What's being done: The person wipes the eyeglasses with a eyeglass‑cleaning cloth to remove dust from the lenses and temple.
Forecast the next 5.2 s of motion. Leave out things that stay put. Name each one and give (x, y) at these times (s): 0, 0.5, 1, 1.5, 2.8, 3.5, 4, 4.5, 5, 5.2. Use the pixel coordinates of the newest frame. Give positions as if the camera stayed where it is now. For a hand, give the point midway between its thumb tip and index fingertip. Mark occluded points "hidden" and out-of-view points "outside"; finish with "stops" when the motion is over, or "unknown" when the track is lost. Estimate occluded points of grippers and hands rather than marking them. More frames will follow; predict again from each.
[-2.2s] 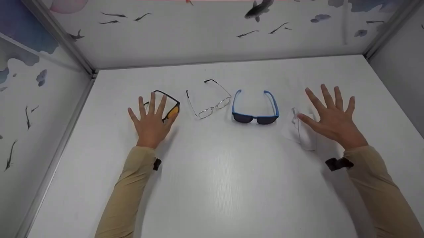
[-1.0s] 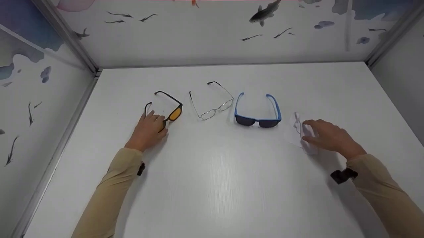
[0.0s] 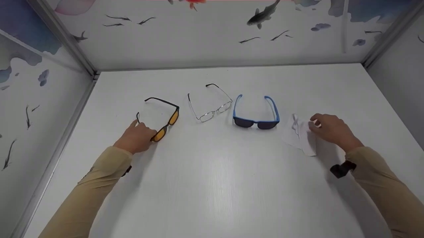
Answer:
black glasses with orange lenses: (166, 124) (167, 125) (170, 127) (198, 114) (256, 109) (259, 114) (261, 116) (261, 115) stops
white cleaning cloth: (299, 135) (299, 135) (307, 118) (276, 123) (258, 129) (248, 139) (248, 142) (252, 143) (254, 145) (258, 136)
left hand: (158, 141) (159, 143) (159, 144) (190, 139) (248, 138) (250, 145) (249, 146) (254, 144) (251, 145) (248, 142)
right hand: (312, 126) (310, 127) (316, 110) (287, 116) (259, 120) (253, 136) (255, 139) (256, 139) (255, 136) (262, 127)

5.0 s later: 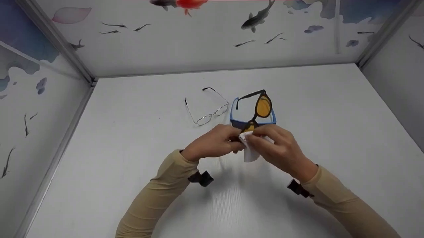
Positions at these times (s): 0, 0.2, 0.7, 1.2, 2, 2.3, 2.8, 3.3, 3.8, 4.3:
black glasses with orange lenses: (255, 118) (253, 116) (251, 118) (254, 120) (258, 128) (255, 126) stops
white cleaning cloth: (250, 147) (254, 138) (253, 141) (253, 143) (277, 122) (268, 129) (271, 130) (271, 128) (270, 132) (265, 129)
left hand: (247, 147) (244, 144) (241, 145) (244, 147) (246, 153) (243, 152) (242, 153) stops
right hand: (251, 137) (258, 129) (256, 131) (252, 135) (276, 111) (269, 119) (271, 121) (272, 123) (271, 128) (268, 128)

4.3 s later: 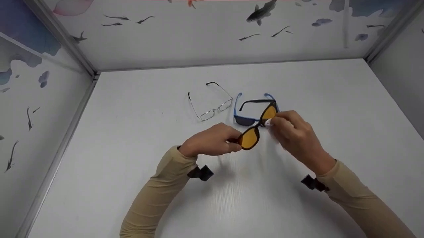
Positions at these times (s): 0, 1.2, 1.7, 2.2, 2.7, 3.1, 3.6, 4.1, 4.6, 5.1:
black glasses with orange lenses: (258, 124) (262, 109) (263, 106) (262, 106) (257, 113) (254, 109) (258, 112) (258, 111) (263, 113) (263, 113)
white cleaning cloth: (270, 126) (261, 141) (263, 140) (259, 137) (252, 127) (251, 127) (249, 138) (249, 136) (248, 126) (249, 126)
left hand: (244, 150) (254, 139) (260, 134) (249, 131) (243, 130) (241, 129) (251, 135) (251, 138) stops
right hand: (273, 125) (275, 135) (276, 131) (269, 127) (264, 120) (262, 120) (248, 127) (250, 127) (255, 127) (255, 127)

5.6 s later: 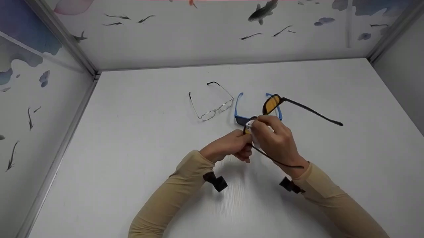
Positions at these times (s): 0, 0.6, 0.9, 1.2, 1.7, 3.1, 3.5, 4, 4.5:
black glasses with orange lenses: (262, 115) (262, 115) (261, 118) (262, 118) (262, 119) (263, 122) (264, 123) (263, 125) (263, 129)
white cleaning cloth: (250, 126) (247, 130) (247, 130) (247, 130) (247, 130) (267, 133) (268, 131) stops
left hand: (253, 144) (258, 141) (257, 145) (259, 145) (258, 149) (253, 153) (255, 155) (254, 158) (252, 159)

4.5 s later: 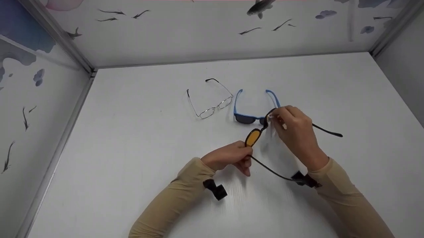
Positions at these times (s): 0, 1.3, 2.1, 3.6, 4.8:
black glasses with orange lenses: (263, 128) (261, 126) (253, 114) (233, 114) (232, 109)
white cleaning cloth: (270, 129) (267, 134) (266, 131) (288, 146) (281, 136)
left hand: (252, 158) (248, 156) (252, 145) (225, 139) (223, 132)
right hand: (277, 119) (272, 124) (274, 125) (297, 134) (285, 127)

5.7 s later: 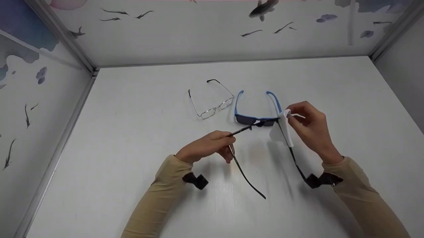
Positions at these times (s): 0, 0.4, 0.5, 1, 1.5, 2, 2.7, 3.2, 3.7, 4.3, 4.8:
black glasses with orange lenses: (253, 125) (244, 113) (240, 110) (227, 98) (229, 104) (241, 116) (245, 123) (234, 111) (240, 118) (236, 110) (224, 93)
white cleaning cloth: (282, 130) (283, 134) (284, 140) (290, 148) (279, 147) (279, 143) (274, 139) (279, 152) (273, 139) (269, 138) (264, 139)
left hand: (236, 145) (231, 137) (228, 134) (219, 124) (220, 128) (226, 140) (227, 143) (221, 134) (225, 139) (222, 131) (218, 117)
right hand: (290, 115) (292, 121) (293, 124) (300, 132) (293, 132) (293, 127) (286, 126) (291, 141) (280, 126) (276, 126) (271, 131)

